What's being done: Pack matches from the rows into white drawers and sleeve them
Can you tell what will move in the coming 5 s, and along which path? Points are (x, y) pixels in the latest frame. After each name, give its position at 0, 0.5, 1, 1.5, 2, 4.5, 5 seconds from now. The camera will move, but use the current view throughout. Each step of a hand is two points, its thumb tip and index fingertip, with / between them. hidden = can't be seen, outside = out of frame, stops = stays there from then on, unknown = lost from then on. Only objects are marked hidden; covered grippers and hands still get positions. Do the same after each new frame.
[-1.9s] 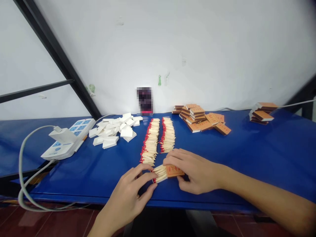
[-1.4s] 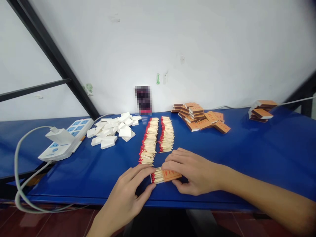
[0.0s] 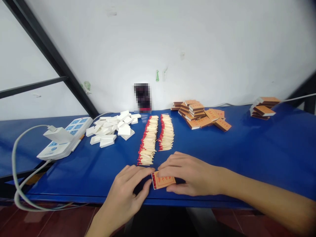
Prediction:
orange matchbox sleeve: (164, 180) (162, 182) (165, 173) (163, 174) (162, 174) (267, 105) (266, 105)
left hand: (148, 179)/(155, 173) (150, 181)/(159, 175) (151, 181)/(160, 170) (154, 184)/(158, 170) (155, 183)/(158, 170) (118, 157)/(121, 149) (117, 157)/(121, 148)
right hand: (168, 191)/(159, 180) (166, 190)/(157, 183) (168, 178)/(160, 175) (167, 181)/(157, 178) (164, 183)/(158, 169) (265, 111)/(269, 104) (265, 106)/(271, 101)

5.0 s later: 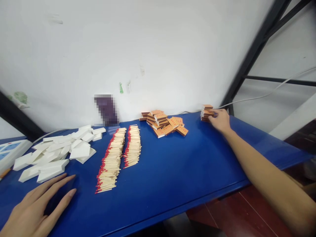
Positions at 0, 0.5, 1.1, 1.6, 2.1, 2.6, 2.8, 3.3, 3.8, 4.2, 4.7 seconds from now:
white matchbox drawer: (51, 173) (51, 173) (51, 173) (51, 173) (58, 190) (56, 195) (57, 199) (80, 215) (98, 222) (95, 225) (102, 217)
orange matchbox sleeve: hidden hidden hidden hidden (170, 131) (165, 137) (162, 138) (154, 143) (165, 137) (147, 168) (155, 164)
left hand: (68, 192)/(75, 177) (69, 191)/(75, 176) (68, 192)/(74, 177) (69, 192)/(74, 173) (71, 194)/(75, 177) (65, 193)/(75, 179) (62, 195)/(73, 189) (84, 215)/(104, 204) (97, 218)/(115, 205) (92, 217)/(104, 200) (92, 234)/(100, 205)
right hand: (208, 114)/(211, 110) (200, 118)/(209, 112) (201, 117)/(210, 111) (199, 113)/(197, 110) (169, 136)/(163, 133) (168, 142)/(162, 136) (165, 147)/(160, 144) (114, 199)/(113, 200) (162, 147)/(158, 141) (129, 195)/(125, 186) (114, 208)/(108, 211)

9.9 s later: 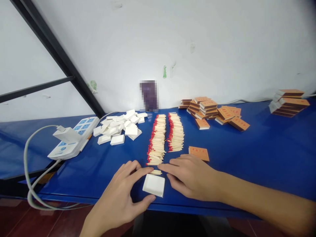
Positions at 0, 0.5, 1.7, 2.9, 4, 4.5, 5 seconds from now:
left hand: (151, 193)/(153, 171) (151, 193)/(154, 166) (151, 191)/(154, 169) (151, 192)/(154, 167) (152, 193)/(153, 167) (151, 193)/(152, 168) (151, 193)/(152, 163)
right hand: (170, 175)/(163, 173) (170, 176)/(161, 172) (169, 176)/(164, 174) (169, 175)/(162, 171) (170, 177)/(165, 175) (169, 177)/(161, 173) (169, 176)/(160, 167)

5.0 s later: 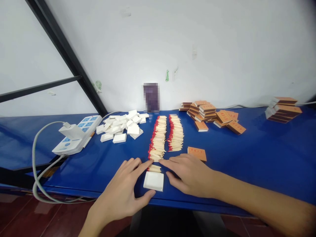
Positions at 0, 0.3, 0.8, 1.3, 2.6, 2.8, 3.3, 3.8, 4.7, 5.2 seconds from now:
white matchbox drawer: (154, 181) (154, 181) (154, 181) (154, 181) (152, 186) (152, 187) (154, 190) (151, 193) stops
left hand: (150, 189)/(152, 161) (151, 189)/(153, 162) (151, 189)/(153, 164) (151, 189)/(154, 163) (148, 195)/(152, 178) (147, 197)/(152, 181) (150, 205)/(152, 175) (147, 202)/(146, 187) (147, 205)/(144, 187) (151, 209)/(146, 186)
right hand: (168, 173)/(159, 165) (169, 173)/(160, 166) (169, 174)/(161, 169) (168, 173)/(160, 168) (168, 175)/(160, 172) (167, 174)/(158, 167) (162, 175)/(160, 167) (158, 181)/(161, 169) (159, 175)/(157, 168) (160, 175)/(159, 171)

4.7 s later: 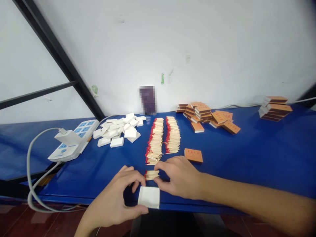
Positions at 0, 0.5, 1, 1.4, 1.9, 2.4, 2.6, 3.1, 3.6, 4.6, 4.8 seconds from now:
white matchbox drawer: (149, 197) (150, 197) (150, 197) (150, 196) (150, 194) (151, 193) (151, 192) stops
small bunch of red-tipped matches: (152, 175) (153, 175) (154, 175) (153, 176) (153, 176) (157, 175) (157, 175) (150, 193) (152, 194) stops
left hand: (145, 209)/(142, 191) (149, 213)/(144, 190) (149, 213)/(143, 191) (149, 209)/(144, 188) (149, 206)/(143, 188) (149, 203)/(145, 187) (149, 203)/(145, 187) (150, 202)/(144, 189) stops
right hand: (157, 178)/(156, 170) (158, 178)/(157, 174) (157, 177)/(156, 174) (159, 176)/(157, 177) (159, 175)/(158, 175) (163, 176)/(163, 173) (163, 175)/(163, 173) (157, 195)/(157, 192) (158, 195)/(161, 197) (161, 194)/(162, 197) (161, 196)/(166, 199)

